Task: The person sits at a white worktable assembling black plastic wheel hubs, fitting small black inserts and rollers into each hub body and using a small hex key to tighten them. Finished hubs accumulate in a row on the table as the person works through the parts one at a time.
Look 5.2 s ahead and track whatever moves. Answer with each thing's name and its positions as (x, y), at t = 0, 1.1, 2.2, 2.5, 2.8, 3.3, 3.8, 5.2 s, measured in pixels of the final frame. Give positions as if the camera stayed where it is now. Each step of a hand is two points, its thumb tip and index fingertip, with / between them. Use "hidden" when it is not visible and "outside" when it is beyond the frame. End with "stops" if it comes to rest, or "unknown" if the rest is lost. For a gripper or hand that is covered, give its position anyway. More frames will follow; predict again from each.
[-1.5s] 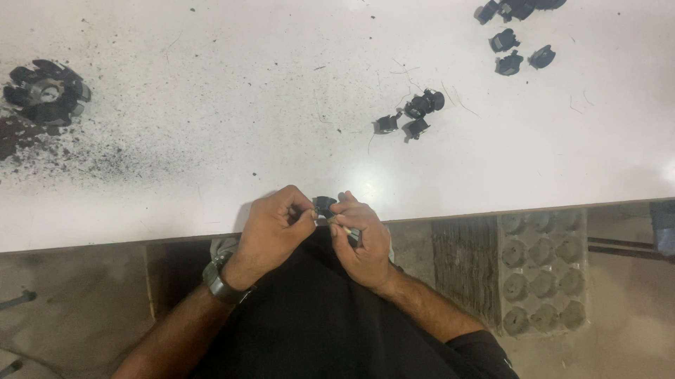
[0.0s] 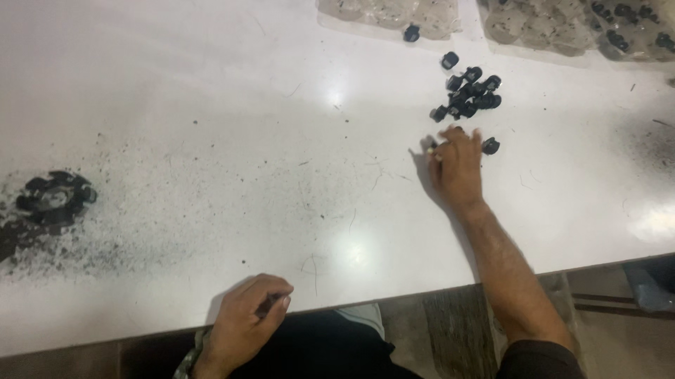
round black hub: (56, 198) (56, 198) (306, 288) (292, 289) (301, 282) stops
small hand tool with pale band: (431, 148) (362, 237) (334, 289) (324, 284) (327, 288) (324, 300) (323, 294) (322, 287)
left hand: (286, 296)/(287, 285) (104, 253)/(41, 213) (304, 306)/(296, 297) (263, 338)/(257, 318) (303, 299)/(299, 277) (296, 291)/(292, 281) (299, 285)/(295, 282) (285, 284)/(283, 275)
right hand: (425, 154)/(433, 150) (365, 242)/(361, 240) (324, 288)/(331, 282) (317, 286)/(323, 278) (317, 288)/(323, 278) (312, 296)/(316, 288) (313, 292)/(315, 284) (315, 285)/(316, 281)

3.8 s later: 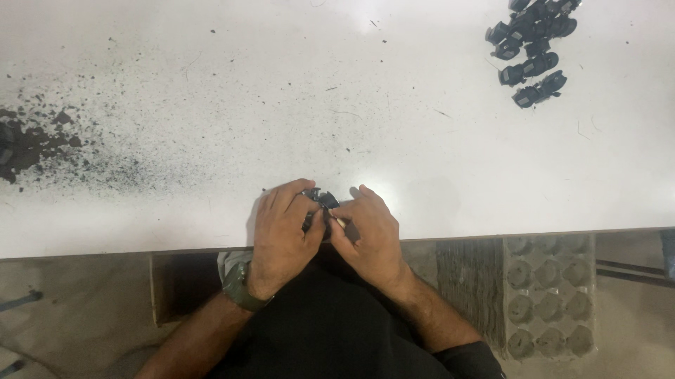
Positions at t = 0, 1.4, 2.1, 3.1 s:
small hand tool with pale band: (343, 223) (343, 217) (342, 230) (342, 237)
left hand: (319, 212)/(315, 208) (305, 209)/(303, 200) (310, 214)/(309, 204) (307, 224)/(304, 218)
right hand: (332, 220)/(335, 212) (336, 214)/(337, 209) (330, 227)/(335, 221) (330, 229)/(334, 227)

